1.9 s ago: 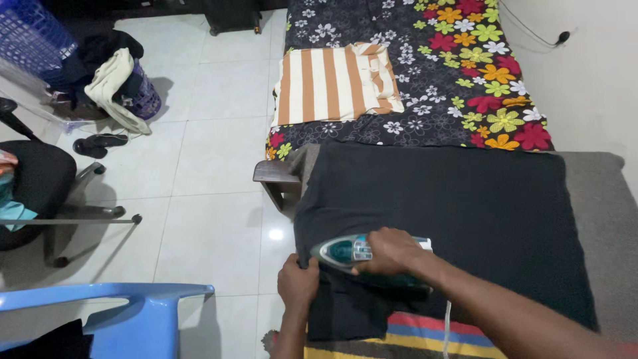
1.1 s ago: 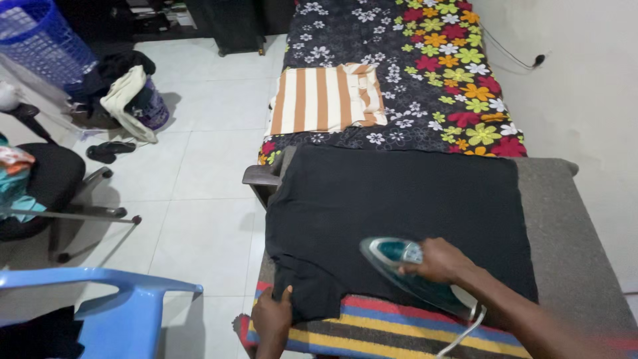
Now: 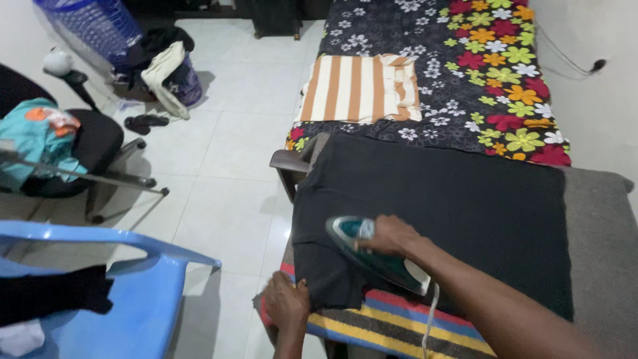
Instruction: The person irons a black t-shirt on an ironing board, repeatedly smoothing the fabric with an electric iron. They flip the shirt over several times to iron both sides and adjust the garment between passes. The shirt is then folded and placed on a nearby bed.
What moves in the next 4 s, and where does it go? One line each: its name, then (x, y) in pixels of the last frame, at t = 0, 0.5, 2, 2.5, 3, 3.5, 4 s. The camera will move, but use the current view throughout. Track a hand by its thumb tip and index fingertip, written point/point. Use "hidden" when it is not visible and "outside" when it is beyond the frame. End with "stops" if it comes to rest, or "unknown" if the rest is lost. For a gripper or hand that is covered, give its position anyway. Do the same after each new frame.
teal and white electric iron: (377, 252) (484, 272) (473, 286) (413, 215) (396, 175) (468, 231) (520, 255)
left hand: (301, 283)/(289, 281) (350, 268)/(317, 230) (331, 221)/(321, 202) (339, 225)/(323, 171) (336, 226)/(325, 176) stops
right hand: (355, 248)/(376, 245) (469, 248)/(492, 257) (457, 291)/(474, 286) (396, 203)/(416, 214) (380, 152)/(398, 164) (454, 211)/(474, 231) (504, 245)/(525, 261)

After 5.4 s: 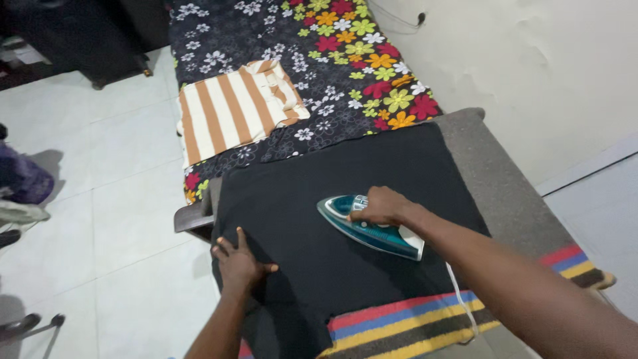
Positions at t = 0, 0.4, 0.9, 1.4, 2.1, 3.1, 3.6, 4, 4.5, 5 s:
teal and white electric iron: (371, 225) (388, 280) (532, 261) (601, 264) (616, 211) (577, 222) (577, 222) (577, 222) (577, 222) hidden
black t-shirt: (339, 229) (339, 229) (339, 229) (339, 229) (339, 229) (339, 229) (339, 229) (366, 176) (337, 134) outside
left hand: (275, 268)/(235, 228) (303, 285)/(260, 276) (312, 293)/(262, 282) (373, 299)/(332, 278) (372, 298)/(326, 271) (250, 306)/(224, 327) (237, 263)/(222, 262) (197, 134)/(197, 134) unknown
right hand: (349, 220)/(371, 212) (368, 287)/(387, 272) (473, 223)/(491, 238) (511, 228)/(533, 239) (557, 233)/(550, 232) (464, 261)/(493, 247) (469, 239)/(476, 238) (507, 172)/(510, 183) (592, 17)/(599, 30) unknown

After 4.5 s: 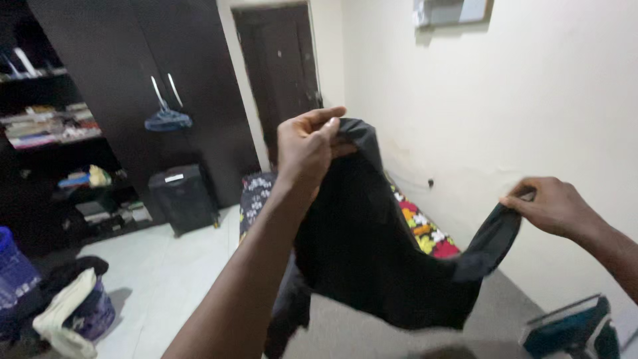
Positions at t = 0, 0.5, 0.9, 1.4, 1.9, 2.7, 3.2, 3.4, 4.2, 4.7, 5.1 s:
black t-shirt: (374, 254) (381, 202) (321, 155) (203, 172) (42, 188) (49, 218) (76, 181) (83, 179) (123, 141) (165, 132) (192, 144)
left hand: (336, 120)/(346, 111) (355, 53)/(344, 14) (353, 225)/(260, 150) outside outside outside outside outside (114, 109)/(113, 112) (177, 114)/(175, 117) (207, 128)/(203, 129)
right hand: (502, 196)/(513, 200) (341, 96)/(354, 82) outside outside (153, 34)/(158, 30) (155, 103)/(156, 104) (200, 121)/(201, 118) (206, 125)/(207, 120) (217, 117)/(221, 121) (236, 142)/(240, 147) (252, 173)/(255, 177)

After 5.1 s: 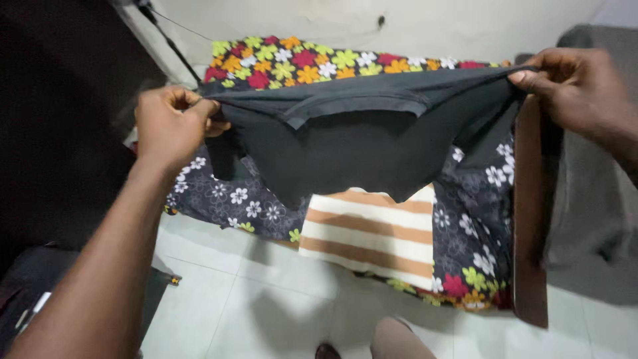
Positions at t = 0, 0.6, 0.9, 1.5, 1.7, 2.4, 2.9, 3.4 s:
black t-shirt: (354, 145) (369, 170) (368, 178) (366, 168) (362, 172) (361, 180) (371, 182) (371, 182)
left hand: (212, 99)/(210, 111) (290, 123)/(289, 129) (306, 136)/(305, 140) (317, 122)/(316, 125) (316, 120)/(316, 121) (336, 138)/(331, 128) (359, 104)/(359, 101) (374, 62)/(379, 59)
right hand: (516, 78)/(518, 82) (468, 136)/(473, 138) (445, 145)/(447, 149) (426, 128)/(429, 133) (423, 131)/(426, 135) (412, 138)/(418, 136) (406, 101)/(408, 100) (416, 51)/(413, 52)

